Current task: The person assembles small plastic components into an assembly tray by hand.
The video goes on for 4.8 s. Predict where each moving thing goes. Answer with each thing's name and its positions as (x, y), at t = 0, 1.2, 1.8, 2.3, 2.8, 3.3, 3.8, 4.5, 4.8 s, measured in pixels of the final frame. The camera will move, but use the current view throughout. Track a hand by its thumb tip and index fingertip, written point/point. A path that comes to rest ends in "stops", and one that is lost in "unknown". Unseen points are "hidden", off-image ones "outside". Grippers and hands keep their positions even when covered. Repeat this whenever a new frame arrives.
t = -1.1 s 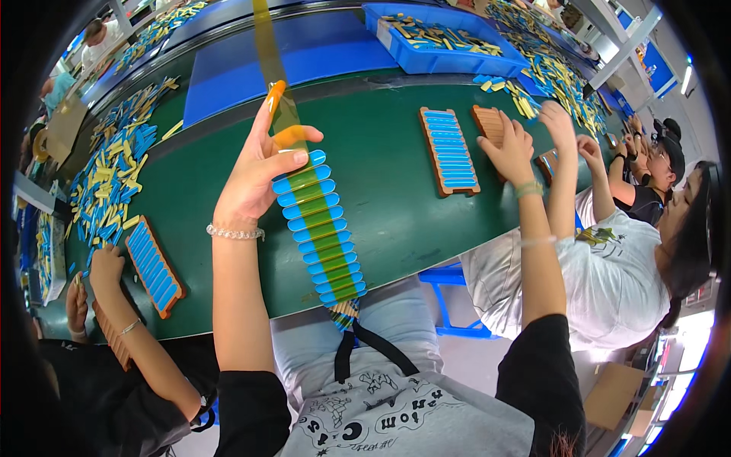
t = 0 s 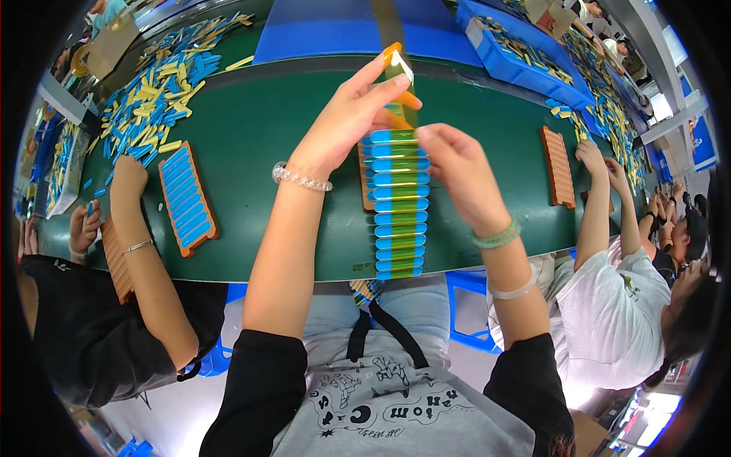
yellow tape strip with blue plastic pieces: (399, 197) (417, 237) (410, 225) (409, 224) (406, 220) (403, 212) (400, 209) (409, 210) (410, 203)
left hand: (410, 80)/(400, 60) (415, 126)/(371, 49) (393, 103)/(348, 31) (392, 102)/(347, 31) (387, 101)/(346, 33) (389, 101)/(347, 39) (388, 99)/(343, 44) (394, 102)/(358, 47) (402, 124)/(371, 62)
right hand: (424, 135)/(413, 130) (417, 288)/(420, 274) (419, 261)/(415, 240) (419, 258)/(413, 240) (416, 277)/(418, 247) (424, 241)/(419, 232) (417, 214)/(410, 208) (394, 141)/(390, 142) (405, 131)/(400, 130)

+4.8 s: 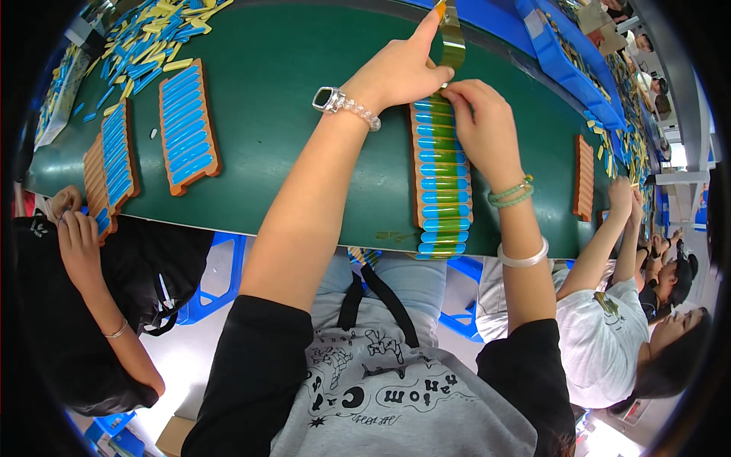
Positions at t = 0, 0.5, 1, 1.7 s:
yellow tape strip with blue plastic pieces: (442, 171) (445, 166) (396, 161) (414, 168)
brown grooved assembly tray: (440, 162) (440, 162) (477, 143) (574, 156)
left hand: (453, 86)/(431, 13) (484, 41)/outside outside (460, 5)/outside
right hand: (455, 94)/(449, 92) (489, 127)/(483, 118) (454, 155)/(467, 110) (441, 96)/(423, 95)

